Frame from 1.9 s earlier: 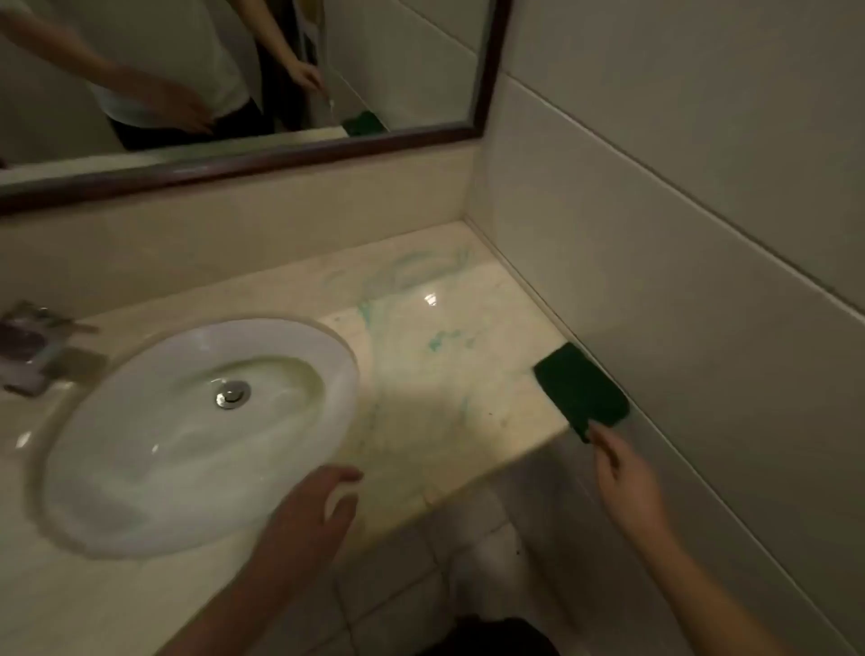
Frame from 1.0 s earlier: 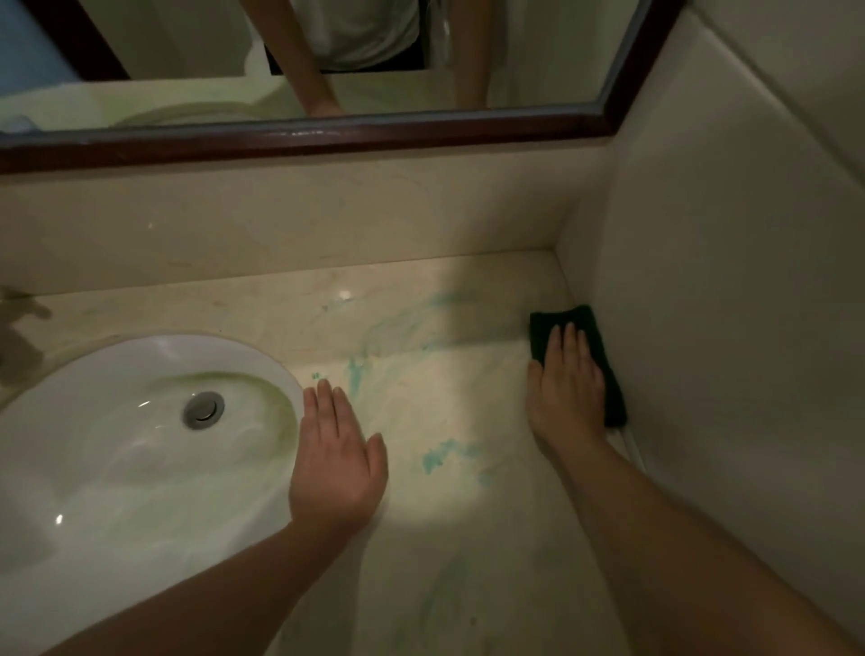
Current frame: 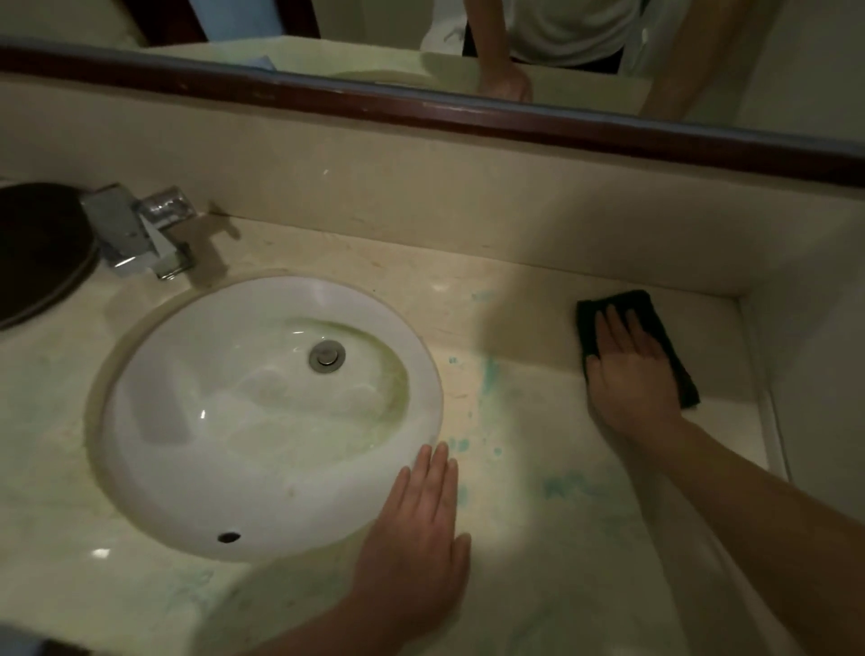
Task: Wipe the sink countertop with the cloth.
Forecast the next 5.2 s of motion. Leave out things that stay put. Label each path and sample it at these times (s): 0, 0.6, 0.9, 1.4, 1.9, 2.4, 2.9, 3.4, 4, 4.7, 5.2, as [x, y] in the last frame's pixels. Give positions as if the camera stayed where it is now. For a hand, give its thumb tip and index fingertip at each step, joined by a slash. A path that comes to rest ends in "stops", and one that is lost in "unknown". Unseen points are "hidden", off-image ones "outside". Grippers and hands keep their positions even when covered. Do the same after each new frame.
dark green cloth: [635, 346] [479, 368] [693, 545] [561, 428] outside outside outside outside [743, 625] [531, 481] [443, 511]
left hand: [459, 540]/[445, 471] [460, 534]/[446, 467] [462, 536]/[448, 466] [461, 531]/[447, 462] [459, 537]/[446, 466] [454, 529]/[444, 460] [460, 534]/[449, 463] [465, 535]/[454, 468] [457, 527]/[443, 460] [586, 501]/[552, 434] [484, 528]/[460, 459]
right hand: [592, 358]/[602, 327] [459, 412]/[440, 371] [642, 565]/[638, 509] [524, 461]/[521, 410] [686, 650]/[718, 597] outside/[668, 596] outside outside/[509, 636] [682, 591]/[717, 542] [614, 541]/[624, 492] [606, 545]/[619, 491]

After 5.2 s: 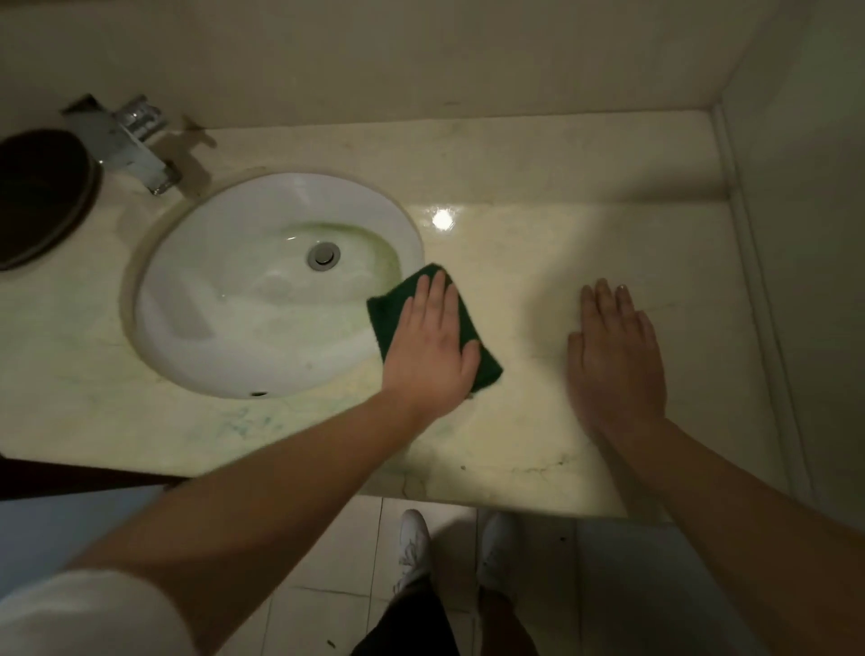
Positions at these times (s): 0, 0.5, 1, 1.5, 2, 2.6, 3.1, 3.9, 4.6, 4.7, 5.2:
dark green cloth: [432, 331] [481, 386] [325, 426] [350, 423] [105, 403] [227, 436] [67, 419] outside outside outside outside
left hand: [469, 336]/[443, 289] [531, 406]/[497, 342] [368, 451]/[365, 381] [381, 457]/[388, 388] [136, 420]/[149, 363] [249, 458]/[265, 396] [96, 437]/[105, 381] outside outside outside [20, 303]/[2, 276]
right hand: [581, 334]/[592, 293] [579, 335]/[592, 292] [577, 341]/[591, 299] [406, 391]/[442, 350] [332, 417]/[377, 379] [326, 417]/[373, 383] [107, 413]/[160, 368] [85, 390]/[126, 350] stops

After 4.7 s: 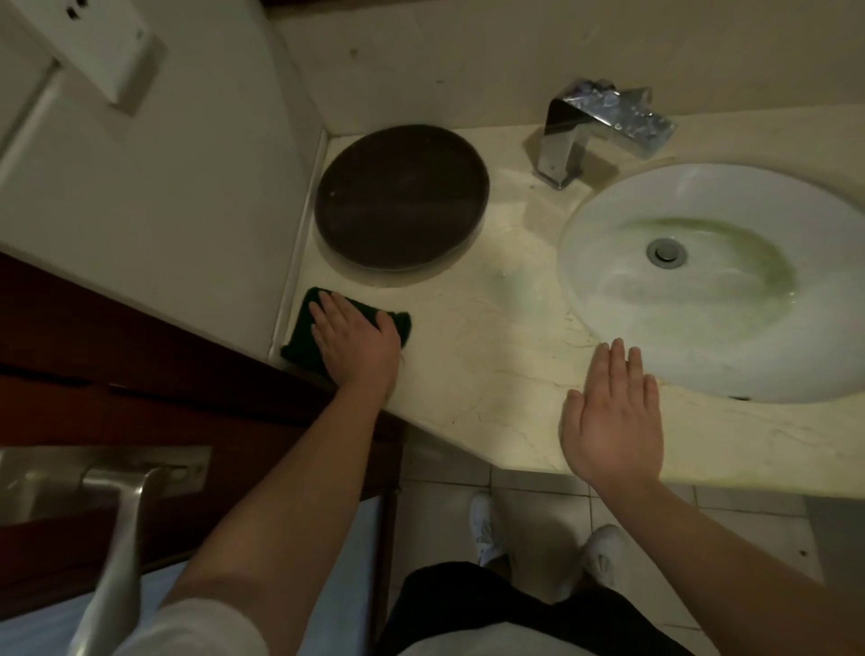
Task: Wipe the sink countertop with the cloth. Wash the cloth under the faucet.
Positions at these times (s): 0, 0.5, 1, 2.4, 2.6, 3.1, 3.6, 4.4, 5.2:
dark green cloth: [345, 335] [426, 316] [551, 299] [549, 325] [562, 334] [701, 393] [670, 350] [797, 228] [805, 155]
left hand: [377, 313]/[328, 296] [464, 303]/[422, 276] [598, 321]/[580, 277] [489, 351]/[458, 310] [487, 354]/[458, 312] [489, 350]/[460, 308] [630, 306]/[641, 322] [775, 186]/[799, 202] [849, 201]/[803, 186]
right hand: [582, 393]/[612, 351] [583, 393]/[612, 352] [587, 395]/[614, 351] [514, 316]/[539, 276] [527, 323]/[553, 283] [718, 364]/[700, 378] [721, 293]/[646, 293] [800, 229]/[799, 236] [863, 45]/[848, 64]

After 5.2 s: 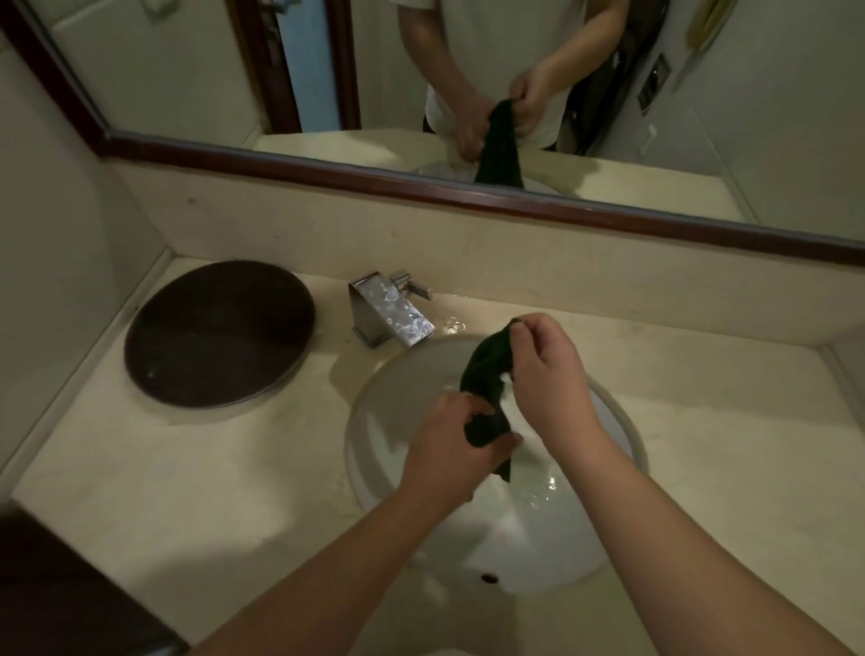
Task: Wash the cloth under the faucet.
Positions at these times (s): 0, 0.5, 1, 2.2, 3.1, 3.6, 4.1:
dark green cloth: [489, 392] [480, 366] [438, 388] [418, 384] [428, 383] [430, 386] [432, 373]
left hand: [520, 435]/[498, 412] [455, 382]/[455, 375] [421, 373]/[419, 347] [386, 374]/[390, 348] [406, 350]/[416, 347] unknown
right hand: [518, 323]/[506, 336] [495, 317]/[487, 334] [475, 360]/[484, 365] [450, 361]/[441, 357] [437, 350]/[418, 360] [439, 357]/[428, 370] [443, 342]/[430, 348]

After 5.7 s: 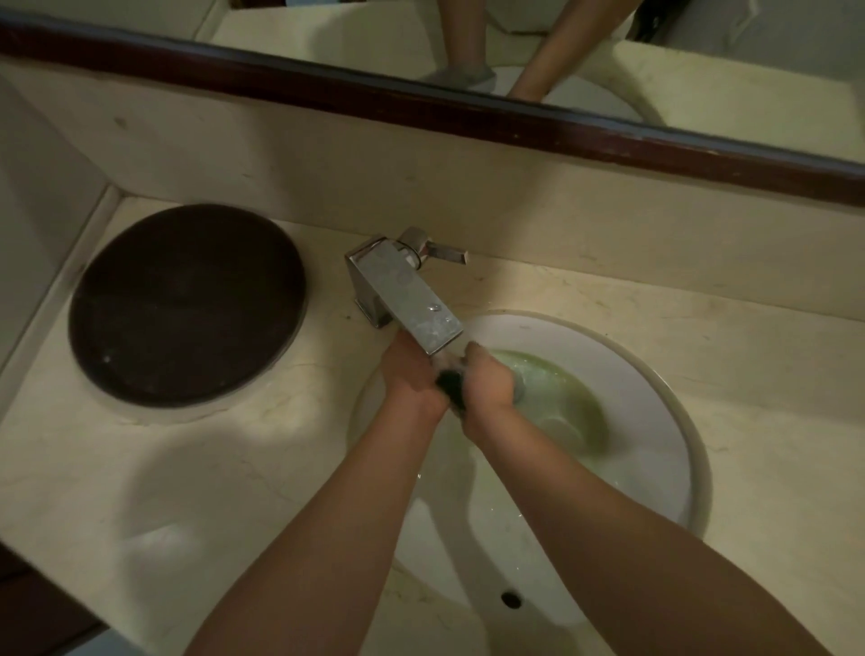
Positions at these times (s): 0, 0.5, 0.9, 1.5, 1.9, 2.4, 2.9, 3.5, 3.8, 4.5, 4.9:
dark green cloth: [451, 383] [450, 383] [440, 369] [458, 370] [470, 373] [464, 377] [452, 378] [448, 367] [466, 370] [469, 382] [533, 420]
left hand: [419, 327]/[433, 333] [458, 343]/[469, 340] [444, 332]/[442, 321] [439, 345]/[441, 338] [479, 333]/[461, 335] [454, 326]/[440, 345] [463, 337]/[455, 335] [427, 333]/[431, 323] [428, 329]/[440, 336] [452, 329]/[461, 339] [536, 365]/[539, 384]
right hand: [465, 362]/[464, 365] [456, 329]/[450, 322] [457, 325]/[431, 336] [484, 351]/[468, 354] [480, 333]/[458, 344] [460, 349]/[442, 354] [459, 346]/[441, 346] [452, 342]/[445, 346] [486, 322]/[476, 331] [459, 275]/[442, 272] [539, 362]/[473, 409]

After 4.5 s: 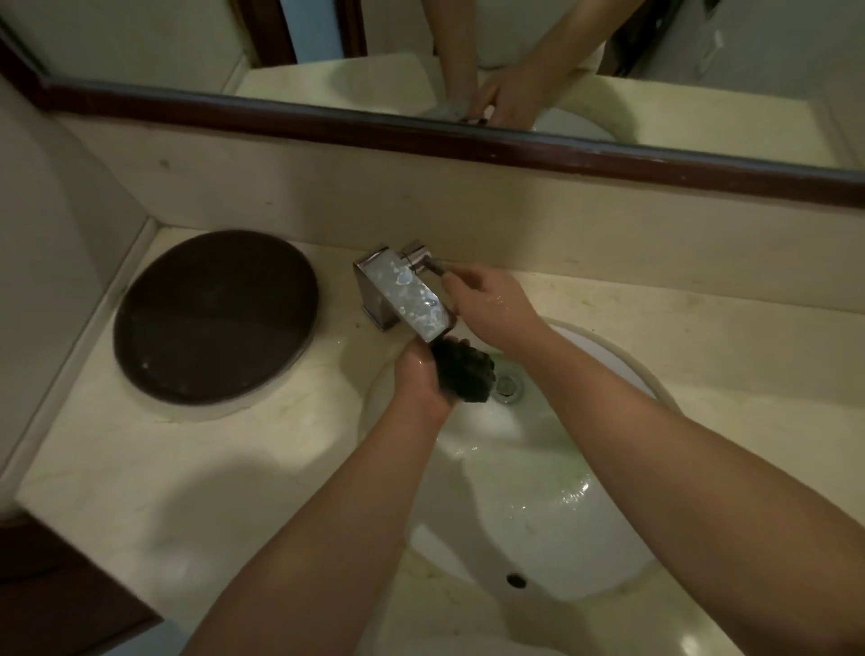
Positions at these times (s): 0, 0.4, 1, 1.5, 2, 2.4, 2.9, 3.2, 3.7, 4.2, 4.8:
dark green cloth: [464, 369] [519, 394] [560, 418] [553, 407] [656, 443] [682, 438] [619, 392] [610, 369] [591, 411] [619, 432] outside
left hand: [447, 323]/[455, 331] [518, 344]/[520, 358] [556, 360]/[551, 376] [541, 351]/[554, 373] [612, 463]/[663, 388] [655, 397]/[719, 359] [603, 383]/[611, 353] [594, 376]/[593, 365] [592, 458]/[594, 453] [578, 431]/[572, 438] outside
right hand: [449, 273]/[435, 273] [520, 341]/[467, 390] [557, 463]/[552, 452] [567, 427]/[563, 426] [615, 471]/[631, 473] [650, 472]/[691, 470] [625, 422]/[635, 434] [630, 380]/[624, 387] [595, 418]/[590, 397] [614, 438]/[611, 438] outside

